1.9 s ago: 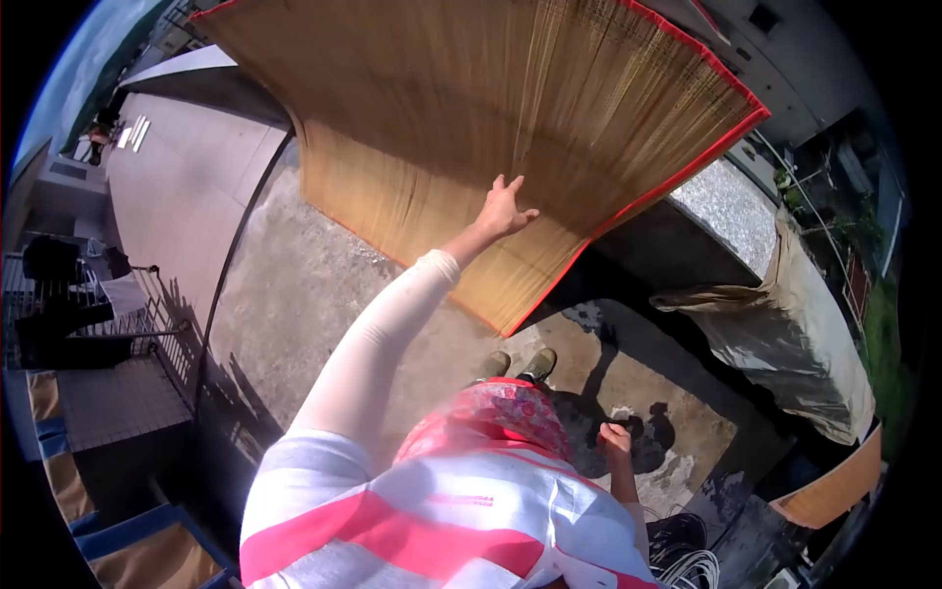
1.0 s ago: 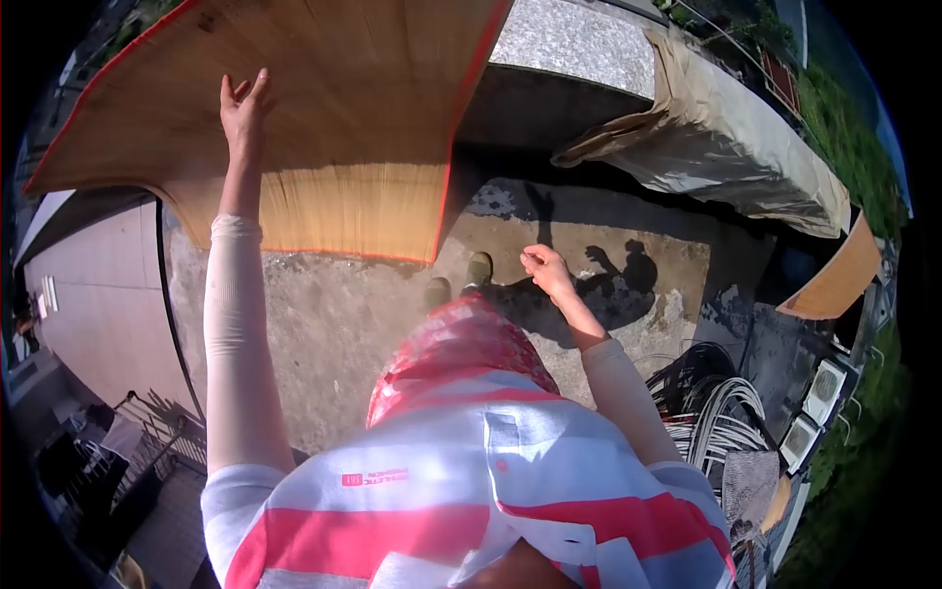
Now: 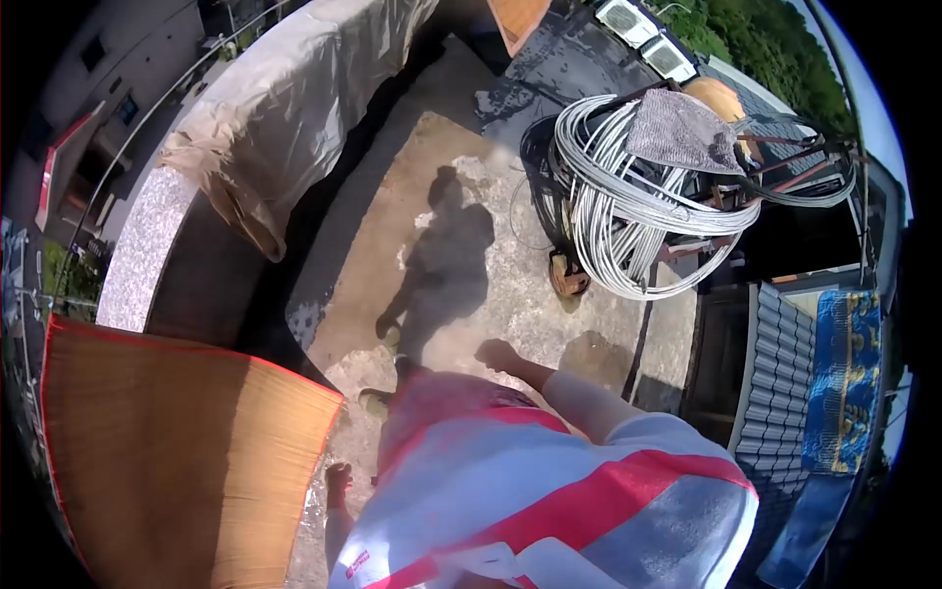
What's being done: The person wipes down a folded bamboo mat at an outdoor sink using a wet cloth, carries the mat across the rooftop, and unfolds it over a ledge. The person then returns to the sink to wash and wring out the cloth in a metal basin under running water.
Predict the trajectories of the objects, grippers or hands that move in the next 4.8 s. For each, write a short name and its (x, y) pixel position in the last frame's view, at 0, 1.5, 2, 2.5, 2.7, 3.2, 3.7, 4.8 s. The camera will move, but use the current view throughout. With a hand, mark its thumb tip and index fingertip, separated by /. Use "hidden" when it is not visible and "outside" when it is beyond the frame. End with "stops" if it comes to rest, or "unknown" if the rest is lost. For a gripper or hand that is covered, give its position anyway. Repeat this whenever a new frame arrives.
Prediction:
left hand: (349, 464)/(344, 461) (502, 12)/(496, 14) (507, 50)/(502, 54) outside outside outside outside outside
right hand: (472, 357)/(479, 356) (559, 57)/(558, 62) (595, 33)/(594, 34) (609, 71)/(609, 72) (618, 57)/(617, 59) (615, 9)/(614, 10) (618, 16)/(617, 17) outside

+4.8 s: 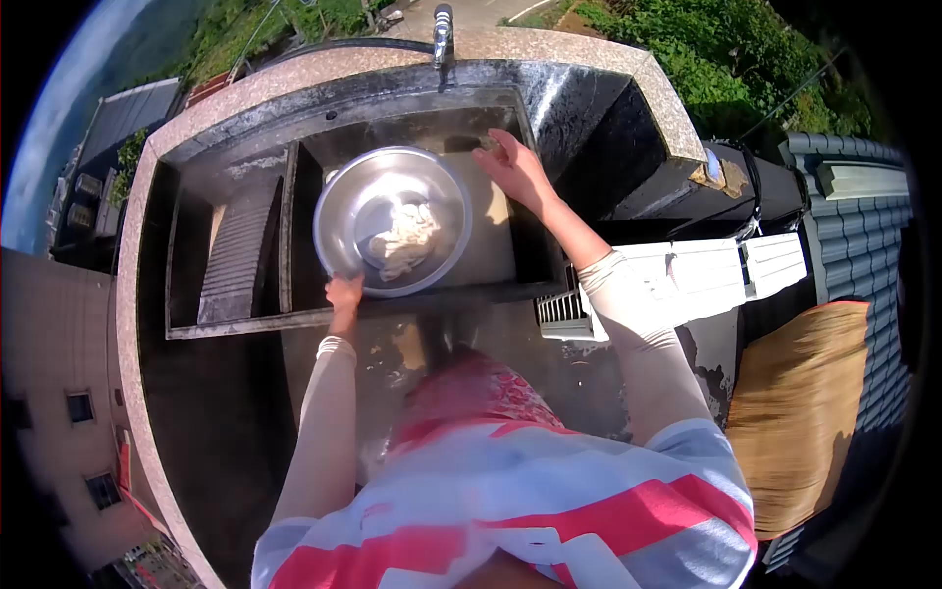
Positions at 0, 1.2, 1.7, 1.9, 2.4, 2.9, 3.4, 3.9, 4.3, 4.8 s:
round metal basin: (393, 221) (278, 210) (226, 250) (224, 259) (267, 234) (403, 206) (410, 211) (408, 211) (436, 210) (439, 201)
white cloth: (403, 240) (403, 240) (403, 240) (403, 240) (403, 240) (403, 240) (403, 240) (416, 183) (445, 209) (431, 128)
chrome faucet handle: (443, 15) (443, 15) (443, 15) (443, 15) (443, 15) (442, 27) (465, 34) stops
left hand: (361, 273)/(337, 272) (225, 300)/(223, 294) (203, 347)/(194, 342) (201, 354)/(197, 350) (227, 327)/(226, 323) (370, 254)/(367, 253) (381, 252)/(377, 254) (366, 260)/(364, 264) (408, 259)/(410, 261) (429, 169)/(423, 157)
right hand: (474, 159)/(492, 136) (413, 219)/(428, 196) (390, 188)/(403, 175) (402, 181)/(408, 163) (397, 167)/(410, 155) (434, 32)/(444, 27) (460, 126)/(470, 117) (424, 148)/(430, 140) (467, 226)/(465, 220) (437, 105)/(434, 99)

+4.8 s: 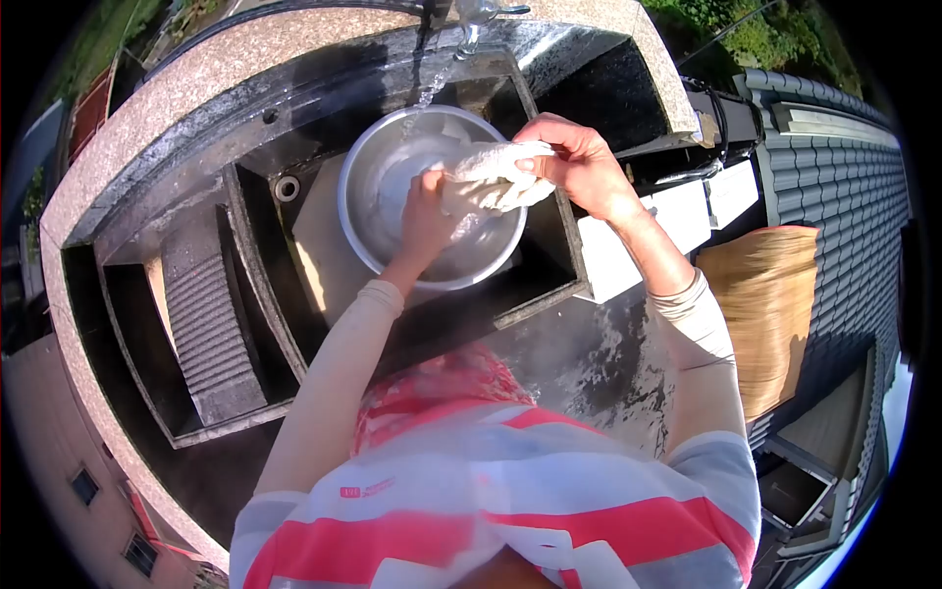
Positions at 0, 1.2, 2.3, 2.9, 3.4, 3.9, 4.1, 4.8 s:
white cloth: (493, 175) (418, 216) (418, 211) (435, 186) (436, 220) (420, 202) (408, 212) (418, 194)
left hand: (455, 197)/(445, 182) (396, 180)/(408, 168) (421, 221)/(429, 228) (400, 146)/(395, 153) (370, 229)/(378, 209) (404, 204)/(398, 209) (397, 203)/(414, 207) (387, 201)/(371, 213)
right hand: (522, 161)/(516, 150) (452, 231)/(458, 183) (420, 191)/(427, 173) (534, 155)/(536, 149) (551, 208)/(555, 201) (449, 165)/(460, 151) (404, 204)/(416, 192) (447, 162)/(466, 143)

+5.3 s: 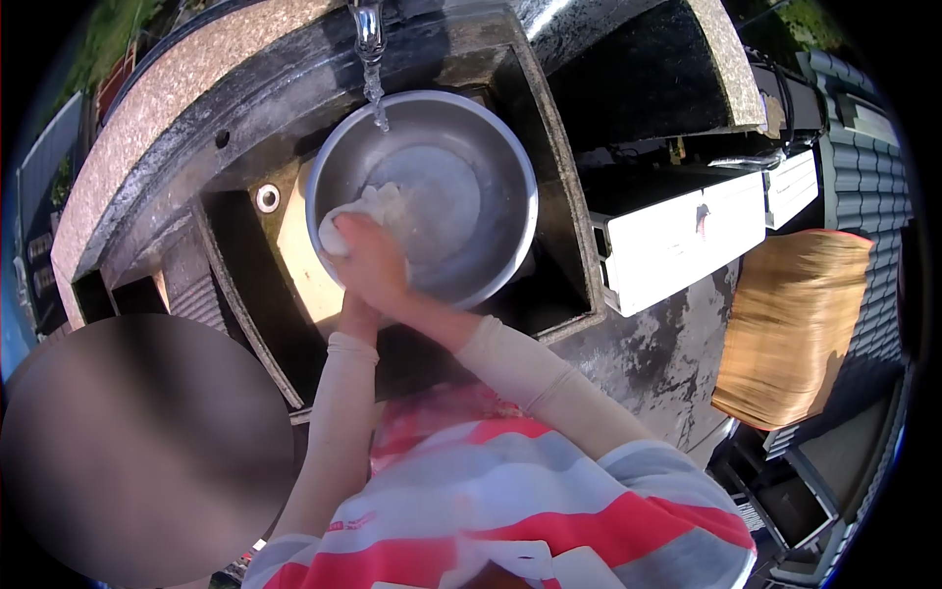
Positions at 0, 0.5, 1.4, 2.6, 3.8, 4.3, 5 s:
white cloth: (368, 224) (385, 197) (376, 222) hidden (359, 222) (403, 220) (370, 235)
left hand: (343, 220)/(360, 210) (339, 211)/(354, 217) (345, 218)/(366, 219) (403, 233)/(406, 188) (319, 225)/(353, 208) (346, 221)/(349, 226) (358, 223)/(359, 214)
right hand: (329, 252)/(341, 232) (398, 200)/(411, 179) (377, 213)/(385, 191) (464, 215)/(470, 190) (321, 263)/(322, 244) (422, 182)/(447, 152) (375, 205)/(387, 187)

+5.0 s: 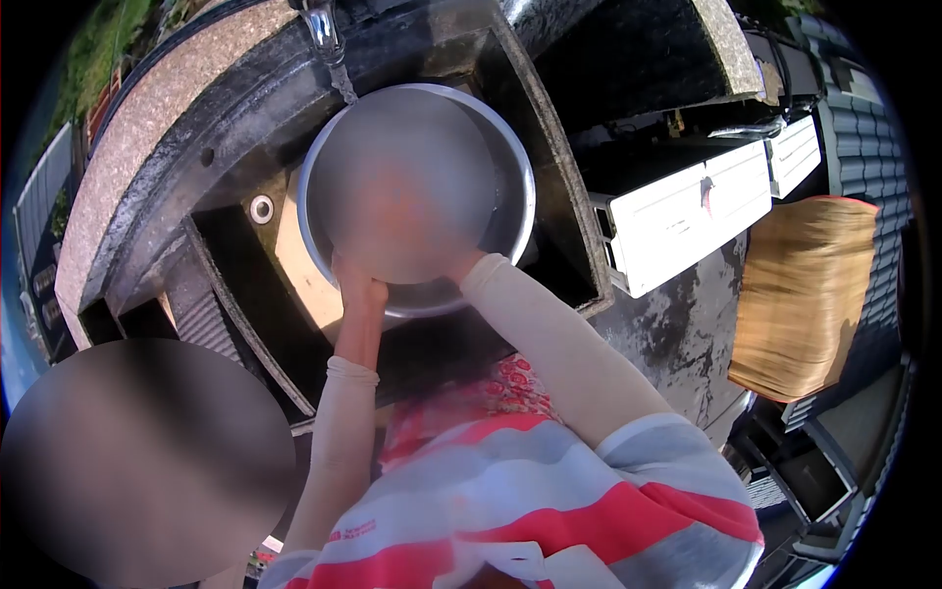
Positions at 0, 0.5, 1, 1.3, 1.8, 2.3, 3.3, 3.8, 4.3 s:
white cloth: (363, 239) (341, 253) (389, 251) (424, 250) (378, 214) (399, 188) (377, 329) (415, 212) (409, 200)
left hand: (350, 228)/(351, 218) (326, 220)/(358, 207) (389, 247)/(368, 219) (410, 272)/(420, 227) (318, 265)/(337, 196) (379, 259)/(378, 248) (281, 313)/(274, 291) (317, 211)/(320, 189) (421, 283)/(418, 259)
right hand: (364, 208)/(374, 189) (348, 273)/(343, 250) (407, 222)/(424, 194) (425, 266)/(423, 228) (488, 207)/(468, 194) (431, 236)/(418, 225) (600, 245)/(552, 221) (518, 202)/(511, 190) (417, 277)/(425, 272)

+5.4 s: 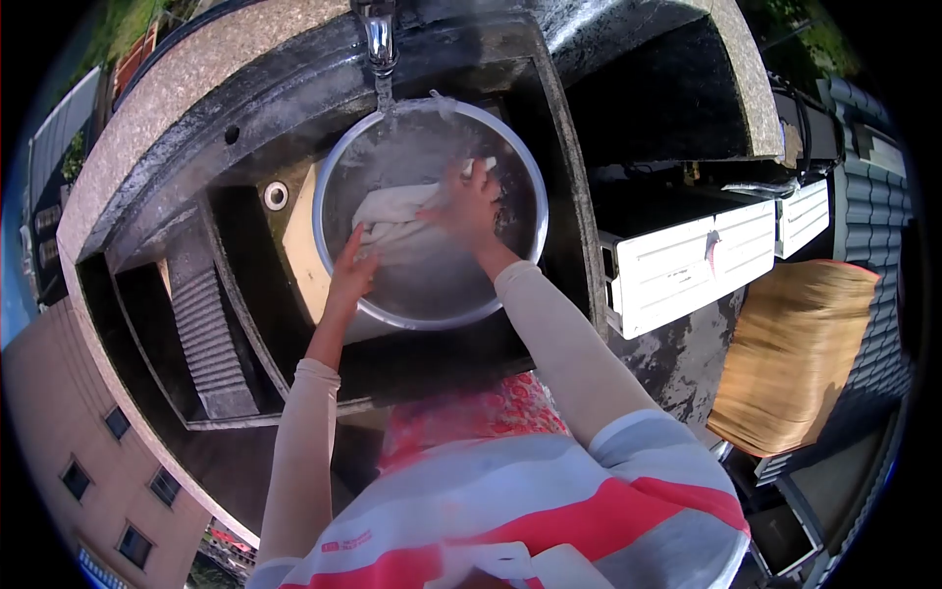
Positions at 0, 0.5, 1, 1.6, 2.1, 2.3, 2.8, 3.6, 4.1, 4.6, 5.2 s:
round metal basin: (430, 214) (430, 214) (430, 214) (430, 214) (430, 214) (430, 214) (430, 214) (428, 214) (419, 264) (362, 356) (237, 375)
white cloth: (414, 218) (379, 253) (435, 249) (222, 383) (202, 400) (204, 399) (202, 398) (211, 417) (248, 487) (233, 483) (191, 444)
chrome faucet handle: hidden hidden outside outside outside outside outside (391, 2) stops
left hand: (369, 246)/(363, 231) (342, 231)/(384, 221) (411, 245)/(403, 250) (196, 400)/(171, 365) (241, 378)/(219, 363) (258, 381)/(236, 363) (243, 385)/(223, 371) (209, 419)/(186, 404) (240, 488)/(220, 479) (229, 483)/(211, 477) (198, 438)/(175, 429)
right hand: (429, 205)/(451, 164) (344, 285)/(341, 267) (453, 234)/(470, 218) (402, 319)/(391, 273) (367, 44)/outside outside (329, 40)/outside (494, 277)/(501, 262) (522, 295)/(527, 273) (503, 389)/(504, 351) (295, 409)/(289, 363)

